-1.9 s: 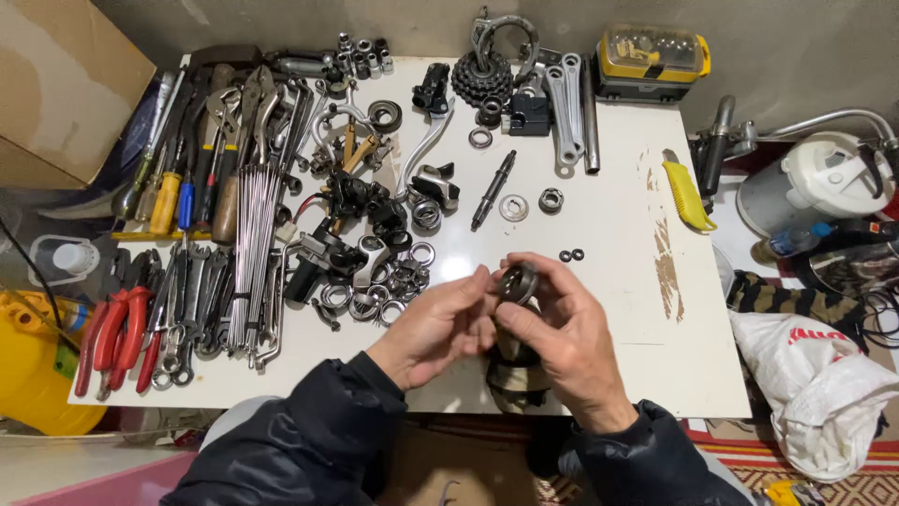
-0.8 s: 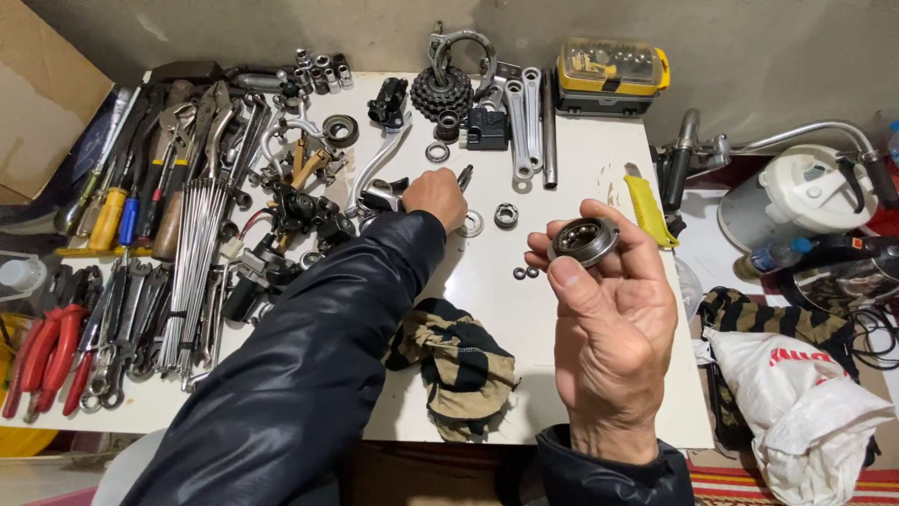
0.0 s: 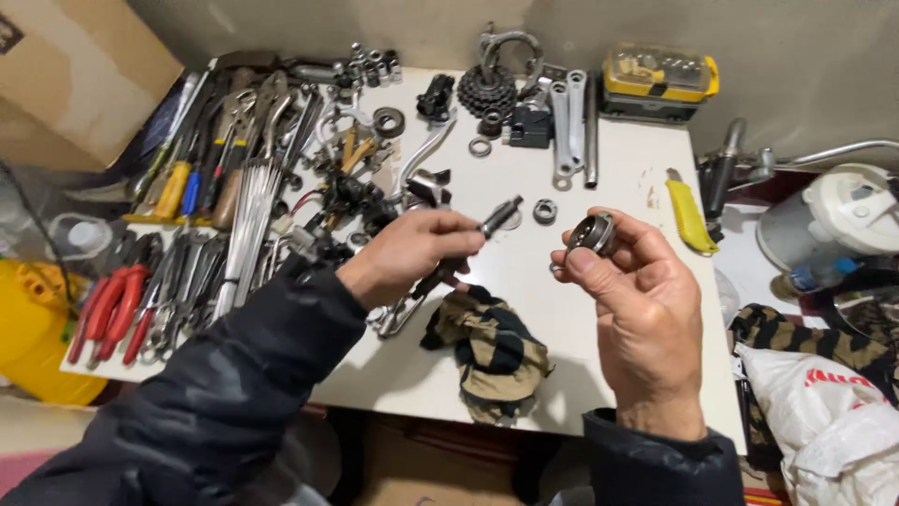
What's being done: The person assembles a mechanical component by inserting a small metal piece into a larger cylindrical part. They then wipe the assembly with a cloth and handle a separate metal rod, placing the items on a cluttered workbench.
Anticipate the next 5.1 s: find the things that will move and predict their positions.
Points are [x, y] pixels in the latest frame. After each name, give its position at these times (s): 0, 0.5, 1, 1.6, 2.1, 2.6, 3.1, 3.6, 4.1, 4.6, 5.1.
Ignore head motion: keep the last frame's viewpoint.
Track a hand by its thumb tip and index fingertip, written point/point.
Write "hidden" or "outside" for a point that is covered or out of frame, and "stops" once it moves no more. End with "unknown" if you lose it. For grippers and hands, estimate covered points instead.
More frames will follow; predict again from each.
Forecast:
dark metal axle spindle: [464, 247] [414, 333] [395, 345] [388, 329] [384, 327] [368, 316] [379, 313] [376, 317] stops
round steel bearing cup: [591, 235] [491, 295] [437, 329] [416, 327] hidden hidden hidden hidden hidden hidden hidden
small black nut: [563, 264] [563, 264] [563, 264] [563, 264] [563, 264] [567, 262] [536, 266] [487, 273] [437, 309] [439, 312] [422, 317]
left hand: [482, 239]/[489, 245] [434, 330]/[455, 325] [419, 337]/[438, 310] [408, 314]/[430, 296] [412, 310]/[424, 303] [414, 303]/[425, 301] [419, 307]/[429, 296] [419, 308]/[432, 295] [418, 317]/[433, 306] [420, 321]/[433, 308] [420, 322]/[437, 317]
right hand: [577, 256]/[595, 213] [479, 327]/[484, 275] [430, 364]/[428, 307] [417, 371]/[427, 304] [582, 274]/[590, 257] [565, 268]/[569, 259] [587, 284]/[589, 276] [496, 280]/[498, 254] [457, 316]/[450, 290] [457, 316]/[451, 298] [446, 321]/[437, 304]

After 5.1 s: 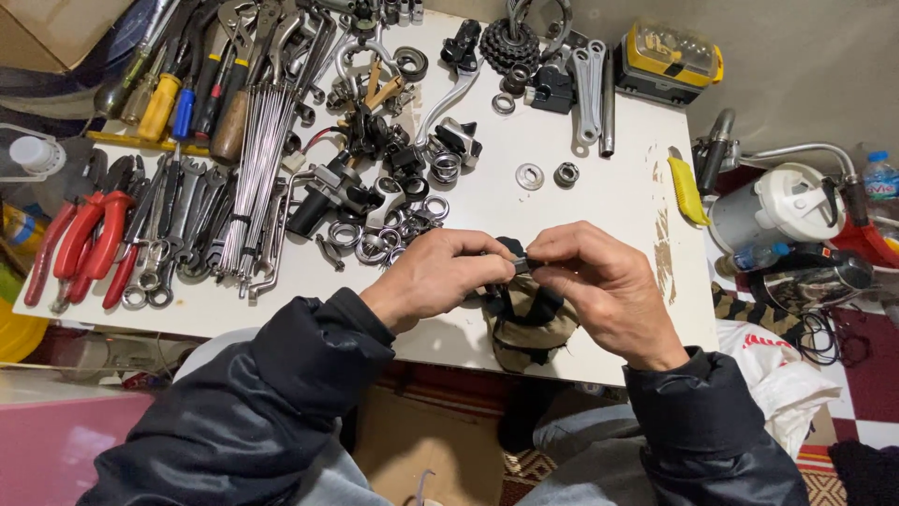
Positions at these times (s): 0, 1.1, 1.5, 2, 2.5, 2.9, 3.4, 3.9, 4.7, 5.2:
right hand: [535, 271]/[529, 253] [540, 277]/[535, 253] [539, 261]/[532, 254] [548, 237]/[542, 281] [540, 258]/[524, 252] [547, 270]/[538, 228] [544, 248]/[528, 240] [547, 240]/[526, 254] [538, 273]/[525, 251] [542, 269]/[529, 238]

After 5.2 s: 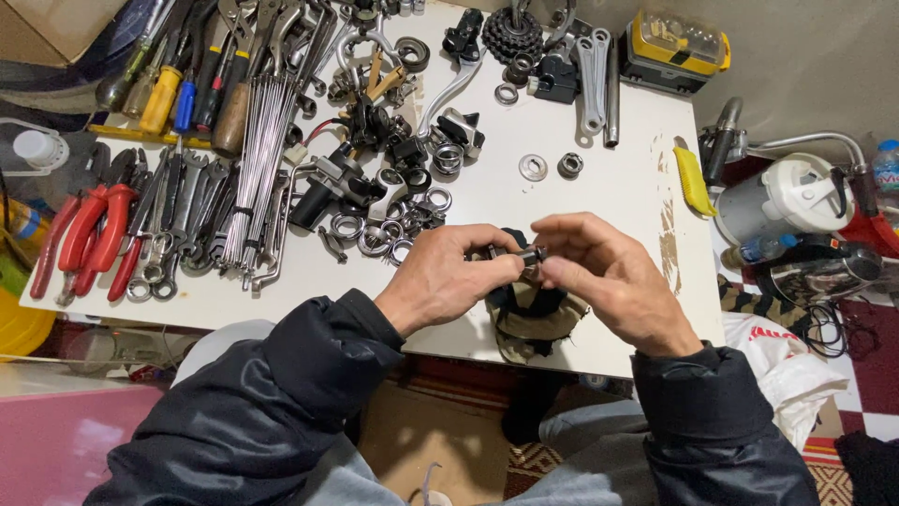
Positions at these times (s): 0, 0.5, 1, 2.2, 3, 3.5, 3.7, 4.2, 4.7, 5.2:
dark metal axle spindle: [487, 259] [487, 258] [489, 259] [489, 258] [488, 257] [487, 258] [490, 260] [482, 249] [497, 244] [494, 277]
small black nut: [541, 254] [539, 255] [542, 259] [538, 256] [530, 254] [536, 246] [529, 225] [485, 176] [449, 194] hidden
left hand: [521, 260]/[519, 251] [519, 261]/[518, 250] [522, 265]/[520, 254] [521, 263]/[520, 252] [523, 262]/[522, 252] [521, 250]/[522, 248] [512, 233]/[526, 240] [478, 188]/[490, 205] [477, 202]/[478, 203] [482, 270]/[479, 249]
right hand: [544, 263]/[531, 233] [548, 245]/[530, 228] [556, 234]/[531, 254] [545, 244]/[521, 246] [533, 252]/[522, 262] [550, 237]/[536, 240] [549, 250]/[551, 248] [472, 299]/[467, 268] [517, 277]/[510, 258] [520, 280]/[509, 275]

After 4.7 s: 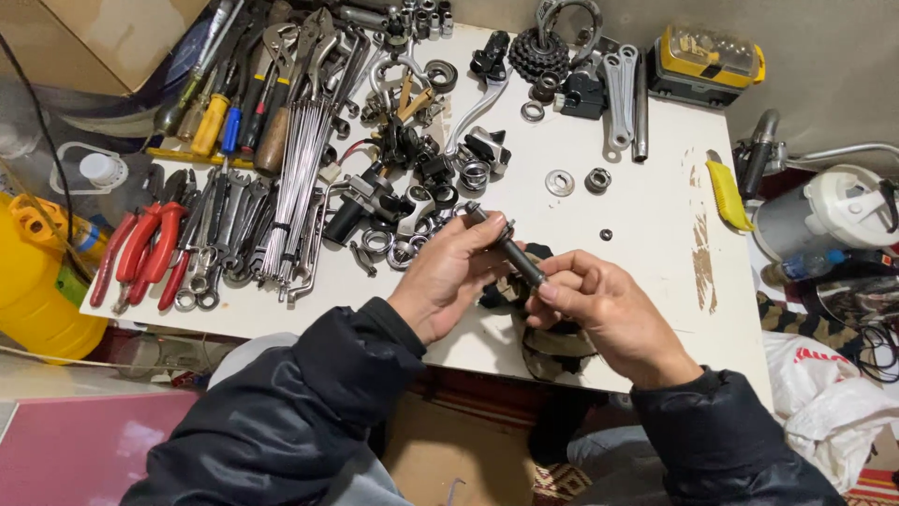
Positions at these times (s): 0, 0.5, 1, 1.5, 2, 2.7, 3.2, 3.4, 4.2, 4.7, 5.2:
dark metal axle spindle: [518, 259] [515, 291] [510, 289] [520, 268] [514, 254] [502, 241] [498, 248] [497, 253] [489, 237] stops
dark steel cone nut: [597, 180] [597, 180] [597, 180] [597, 180] [595, 175] [554, 185] [505, 228] [500, 235] [492, 212] stops
left hand: [499, 218]/[500, 218] [504, 283]/[501, 263] [506, 295]/[504, 299] [511, 275]/[516, 283] [506, 261]/[516, 268] [496, 249]/[503, 252] [499, 230]/[508, 241] [511, 219]/[517, 238] [506, 222]/[504, 234] [512, 225]/[509, 237] [509, 229]/[504, 239]
right hand: [539, 291]/[532, 272] [542, 294]/[531, 289] [527, 285]/[522, 283] [599, 192]/[620, 167] [587, 188]/[593, 165] [574, 192]/[553, 170] [522, 247]/[518, 200] [521, 256]/[519, 206] [566, 189]/[578, 176] [542, 185]/[571, 176] [546, 196]/[569, 189]

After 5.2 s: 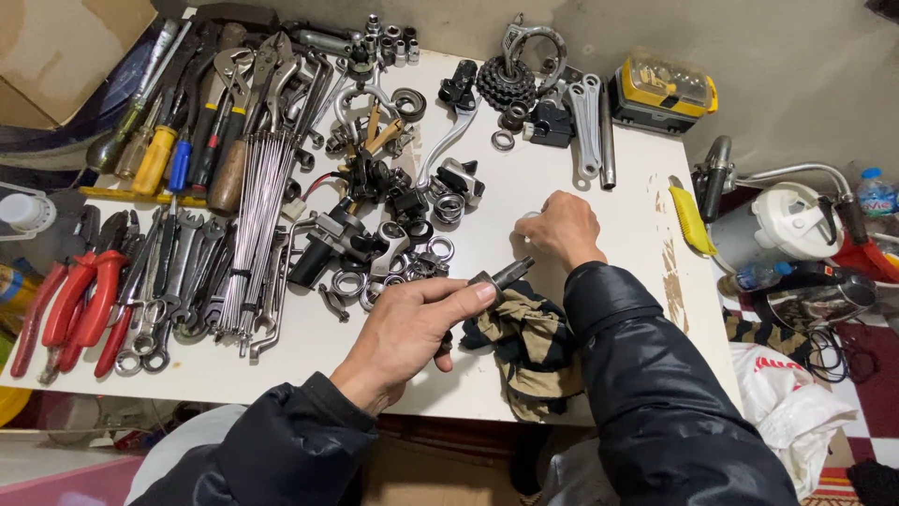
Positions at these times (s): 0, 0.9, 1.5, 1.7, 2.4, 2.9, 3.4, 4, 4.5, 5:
dark metal axle spindle: [478, 292] [475, 285] [483, 295] [488, 301] [495, 290] [493, 301] [491, 298] [493, 298] [496, 300] [495, 308]
small black nut: [583, 266] [583, 266] [583, 266] [583, 266] [583, 266] [587, 258] [575, 262] [547, 273] [549, 278] [548, 281]
flat silver washer: [531, 222] [523, 238] [497, 281] [496, 284] [500, 286] [502, 288] [497, 288] [495, 288] [498, 289] [503, 298]
left hand: [495, 288]/[487, 291] [486, 279]/[483, 288] [496, 281]/[497, 288] [506, 281]/[495, 288] [512, 285]/[498, 277] [517, 296]/[495, 275] [520, 297]/[498, 281] [515, 295]/[493, 274] [514, 298]/[492, 272] [521, 312]/[497, 277]
right hand: [522, 230]/[544, 222] [539, 241]/[504, 217] [511, 299]/[502, 244] [509, 303]/[505, 247] [588, 257]/[596, 247] [576, 264]/[582, 259] [573, 254]/[581, 253] [555, 282]/[546, 258] [552, 284]/[540, 264] [547, 261]/[546, 304]

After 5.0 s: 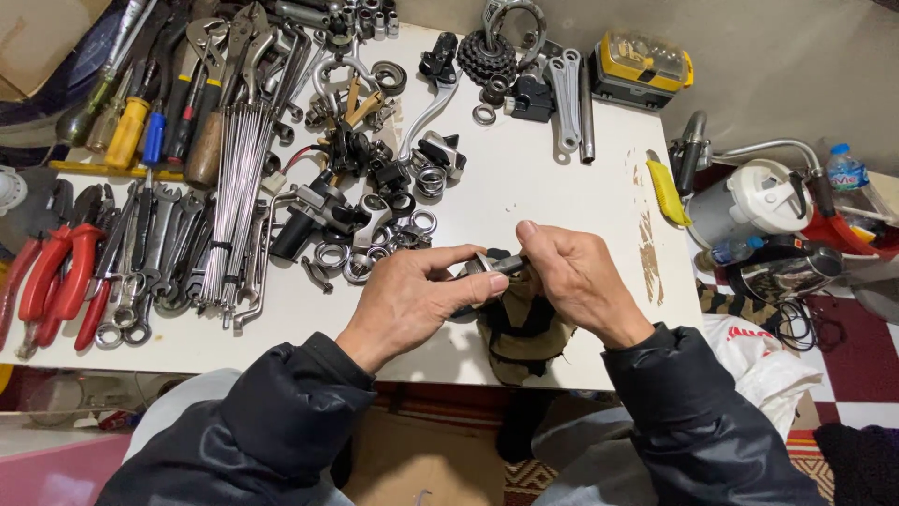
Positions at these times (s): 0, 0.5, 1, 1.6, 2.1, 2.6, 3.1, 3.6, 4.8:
right hand: [528, 231]/[528, 274] [531, 257]/[516, 251] [528, 270]/[514, 234] [533, 266]/[518, 231] [530, 248]/[515, 225] [532, 235]/[514, 259] [533, 238]/[516, 268] [523, 233]/[523, 290] [524, 242]/[525, 277]

